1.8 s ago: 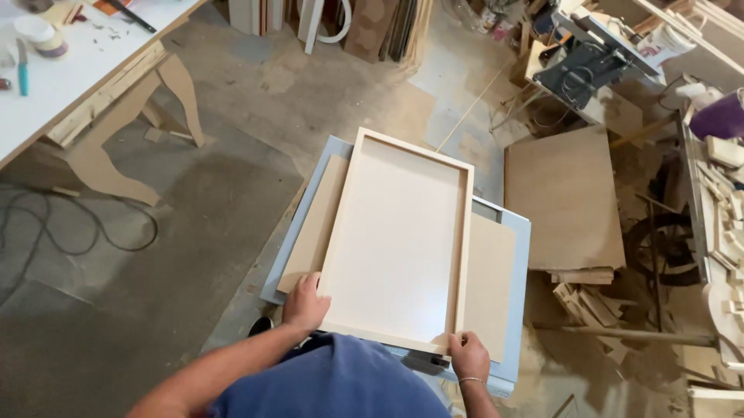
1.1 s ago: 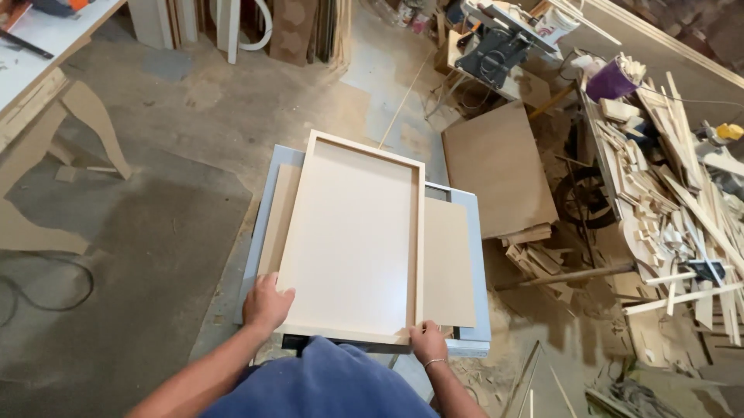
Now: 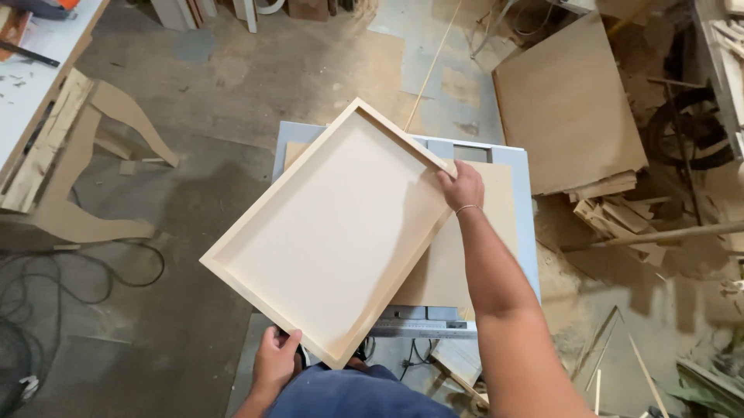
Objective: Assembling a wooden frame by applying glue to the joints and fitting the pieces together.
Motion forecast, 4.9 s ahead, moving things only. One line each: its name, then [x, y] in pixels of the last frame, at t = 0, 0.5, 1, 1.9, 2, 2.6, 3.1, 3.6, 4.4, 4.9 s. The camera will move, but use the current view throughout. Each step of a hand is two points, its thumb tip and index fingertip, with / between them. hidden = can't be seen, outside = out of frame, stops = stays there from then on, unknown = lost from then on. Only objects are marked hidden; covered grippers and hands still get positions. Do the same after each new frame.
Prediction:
shallow wooden box with white panel and hinged frame lid: [334, 230] [328, 242] [370, 243] [424, 240] [451, 243] [502, 260] [472, 258] [473, 246] [496, 236] [498, 233]
left hand: [298, 331]/[291, 332] [258, 299]/[238, 308] [313, 238]/[292, 219] [388, 275]/[365, 264] [416, 273]/[396, 253] [432, 281]/[412, 262] [233, 262]/[286, 265] [268, 273]/[259, 270] [280, 268]/[269, 264] [279, 269]/[269, 260]
right hand: [443, 174]/[452, 163] [458, 227]/[459, 233] [445, 348]/[456, 364] [522, 287]/[527, 284] [544, 306]/[548, 305] [618, 377]/[624, 357] [430, 373]/[434, 349] [466, 355]/[468, 355] [531, 338]/[521, 338] [523, 325]/[508, 342]

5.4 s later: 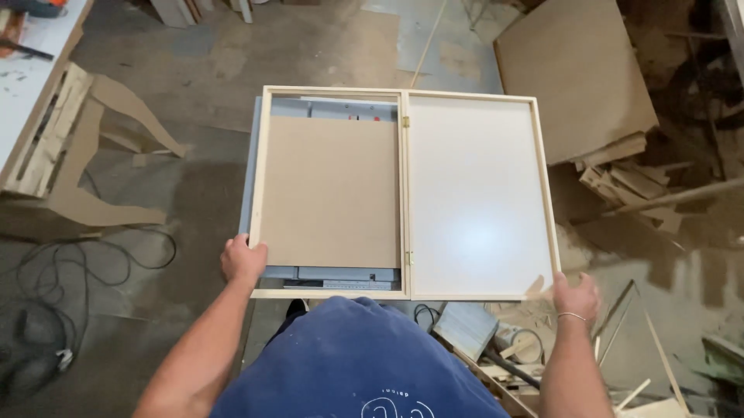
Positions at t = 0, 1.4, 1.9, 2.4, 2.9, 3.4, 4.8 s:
shallow wooden box with white panel and hinged frame lid: [474, 195] [474, 196] [441, 187] [427, 189] [448, 187] [466, 188] [494, 209]
left hand: [261, 244]/[249, 237] [236, 246]/[246, 256] [198, 244]/[204, 260] [191, 231]/[196, 241] [209, 242]/[211, 251] [241, 263]/[235, 269] [358, 328]/[370, 289]
right hand: [555, 272]/[574, 276] [544, 255]/[547, 263] [507, 244]/[519, 246] [501, 240]/[503, 243] [522, 244]/[522, 246] [533, 248]/[538, 255] [543, 289]/[501, 244]

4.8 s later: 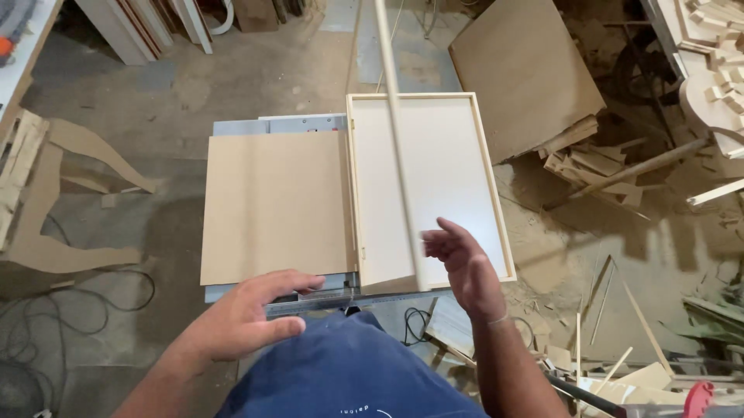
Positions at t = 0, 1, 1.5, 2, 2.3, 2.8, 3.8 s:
shallow wooden box with white panel and hinged frame lid: [425, 188] [422, 186] [417, 179] [417, 182] [419, 182] [425, 181] [378, 189]
left hand: [300, 319]/[317, 283] [268, 290]/[270, 278] [270, 292]/[270, 278] [269, 294]/[270, 280] [269, 294]/[269, 280] [265, 294]/[266, 281] [150, 252]/[200, 258]
right hand: [478, 256]/[440, 222] [506, 254]/[513, 264] [503, 259]/[508, 270] [508, 268]/[509, 271] [507, 267]/[510, 271] [513, 259]/[517, 265] [315, 347]/[326, 309]

